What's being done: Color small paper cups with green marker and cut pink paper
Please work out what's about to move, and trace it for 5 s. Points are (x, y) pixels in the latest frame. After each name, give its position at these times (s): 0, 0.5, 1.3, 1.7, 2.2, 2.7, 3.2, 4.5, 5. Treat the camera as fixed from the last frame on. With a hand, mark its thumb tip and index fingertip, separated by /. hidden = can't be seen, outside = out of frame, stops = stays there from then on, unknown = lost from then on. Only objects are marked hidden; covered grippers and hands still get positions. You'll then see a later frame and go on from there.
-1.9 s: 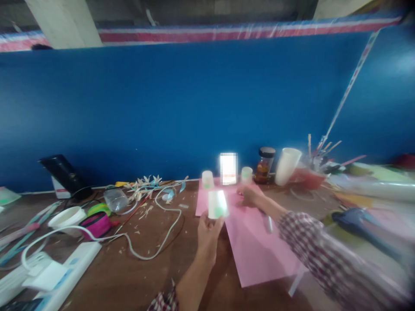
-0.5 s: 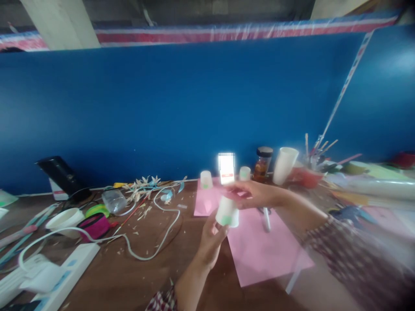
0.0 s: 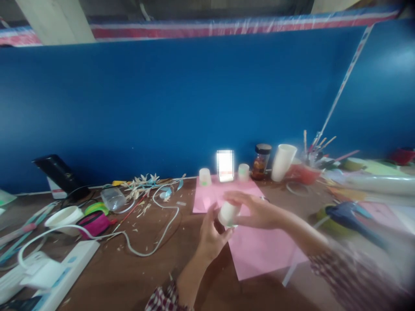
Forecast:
white paper cup with green marking: (229, 213) (230, 223) (231, 223) (230, 225) (231, 232) (231, 233) (231, 232) (232, 235) (231, 238)
large pink paper cone: hidden hidden (236, 206) (239, 208) (227, 219) (228, 218) stops
left hand: (233, 227)/(218, 202) (238, 241)/(216, 204) (237, 237)/(220, 206) (233, 228)/(225, 211) (233, 231)/(215, 202) (234, 233)/(217, 203) (235, 238)/(216, 202) (204, 221)/(208, 218) (236, 248)/(214, 211)
right hand: (233, 219)/(223, 194) (235, 231)/(225, 202) (243, 209)/(236, 199) (246, 206)/(239, 205) (240, 228)/(231, 229) (241, 229)/(229, 225) (244, 232)/(234, 217) (257, 221)/(253, 216) unknown

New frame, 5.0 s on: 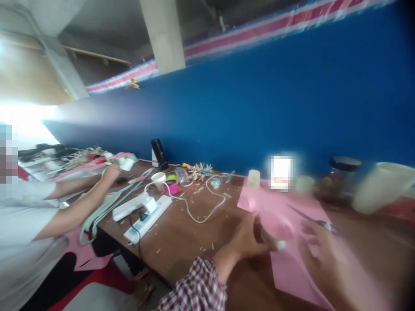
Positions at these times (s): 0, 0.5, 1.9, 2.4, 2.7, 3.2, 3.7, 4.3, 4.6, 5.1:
white paper cup with green marking: (275, 242) (271, 242) hidden hidden hidden hidden hidden (273, 233) (273, 232) (276, 237)
left hand: (278, 254)/(259, 211) (280, 254)/(265, 213) (282, 249)/(274, 225) (281, 249)/(274, 226) (282, 247)/(275, 226) (285, 248)/(277, 225) (286, 248)/(277, 226) (282, 238)/(272, 217) (273, 237)/(267, 222) (277, 242)/(274, 229)

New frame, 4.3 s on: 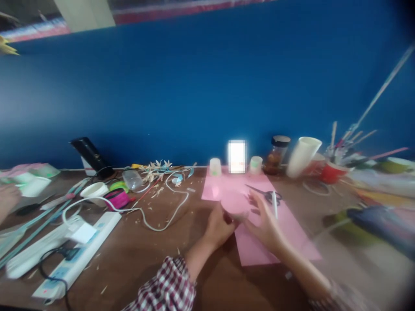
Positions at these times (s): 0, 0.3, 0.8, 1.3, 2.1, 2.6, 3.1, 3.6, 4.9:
small pink paper cone: (215, 191) (215, 191) (215, 191) (215, 191) (215, 191) (215, 191) (215, 191) (215, 191) (211, 167)
left hand: (242, 219)/(233, 202) (236, 220)/(229, 208) (239, 224)/(235, 213) (238, 224)/(234, 210) (239, 225)/(235, 209) (239, 225)/(231, 200) (230, 226)/(224, 200) (215, 211)/(219, 202) (212, 169)/(209, 163)
right hand: (245, 215)/(249, 192) (243, 217)/(250, 193) (245, 215)/(248, 195) (244, 217)/(249, 194) (245, 215)/(244, 197) (246, 216)/(245, 197) (264, 217)/(261, 203) (261, 223)/(258, 207) (267, 213)/(268, 199)

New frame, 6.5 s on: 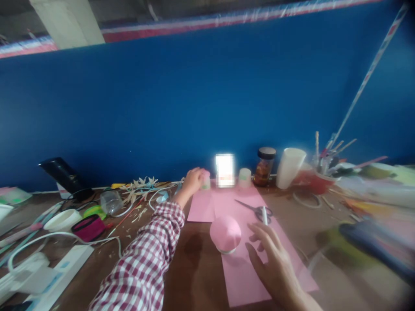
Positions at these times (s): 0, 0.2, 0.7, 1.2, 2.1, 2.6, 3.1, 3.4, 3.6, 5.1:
left hand: (202, 174)/(206, 170) (201, 176)/(203, 172) (226, 248)/(206, 214) (235, 251)/(209, 214) (232, 249)/(208, 214) (234, 251)/(209, 215) (231, 252)/(207, 215) (236, 257)/(207, 214) (234, 257)/(208, 216) (121, 207)/(121, 202)
right hand: (253, 243)/(249, 227) (254, 242)/(250, 227) (251, 245)/(247, 224) (247, 246)/(245, 224) (226, 258)/(223, 232) (229, 253)/(226, 226) (240, 240)/(242, 221) (251, 230)/(250, 217) (252, 230)/(249, 218) (310, 269)/(282, 251)

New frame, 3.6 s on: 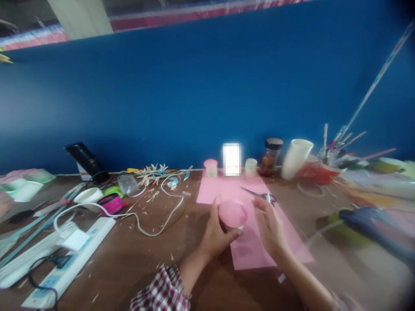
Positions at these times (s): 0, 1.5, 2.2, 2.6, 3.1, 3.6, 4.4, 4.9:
large pink paper cone: (232, 213) (234, 214) (234, 214) (236, 214) (236, 214) (234, 212) (232, 215) (237, 225)
left hand: (239, 231)/(216, 197) (140, 185)/(139, 182) (215, 213)/(215, 196) (241, 225)/(240, 204) (241, 220)/(237, 199) (223, 211)/(223, 200) (234, 228)/(219, 193) (239, 247)/(229, 203)
right hand: (257, 209)/(254, 200) (307, 239)/(283, 226) (267, 290)/(253, 258) (271, 310)/(258, 269) (272, 304)/(258, 266) (248, 221)/(247, 207) (247, 215)/(246, 207) (248, 219)/(246, 210)

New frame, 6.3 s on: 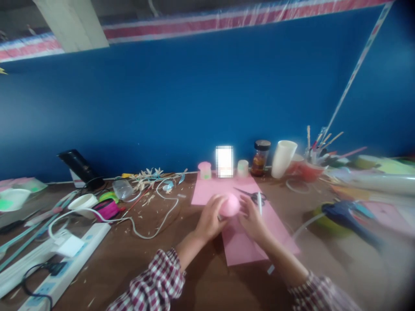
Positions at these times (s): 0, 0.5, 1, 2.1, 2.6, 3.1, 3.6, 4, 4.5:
white paper cup with green marking: (228, 215) (225, 184) (225, 186) (225, 186) (224, 186) (224, 185) (221, 184) (205, 186) (205, 185)
large pink paper cone: (229, 205) (224, 174) (224, 177) (224, 176) (223, 177) (222, 177) (218, 176) (202, 178) (201, 179)
left hand: (232, 216)/(229, 197) (225, 181)/(224, 169) (226, 187)/(219, 169) (226, 182)/(228, 170) (215, 189)/(209, 178) (227, 187)/(208, 170) (223, 185)/(204, 170) (207, 187)/(191, 173) (205, 189)/(191, 174)
right hand: (237, 214)/(239, 198) (246, 206)/(250, 193) (244, 208)/(247, 193) (242, 211)/(244, 195) (240, 211)/(241, 197) stops

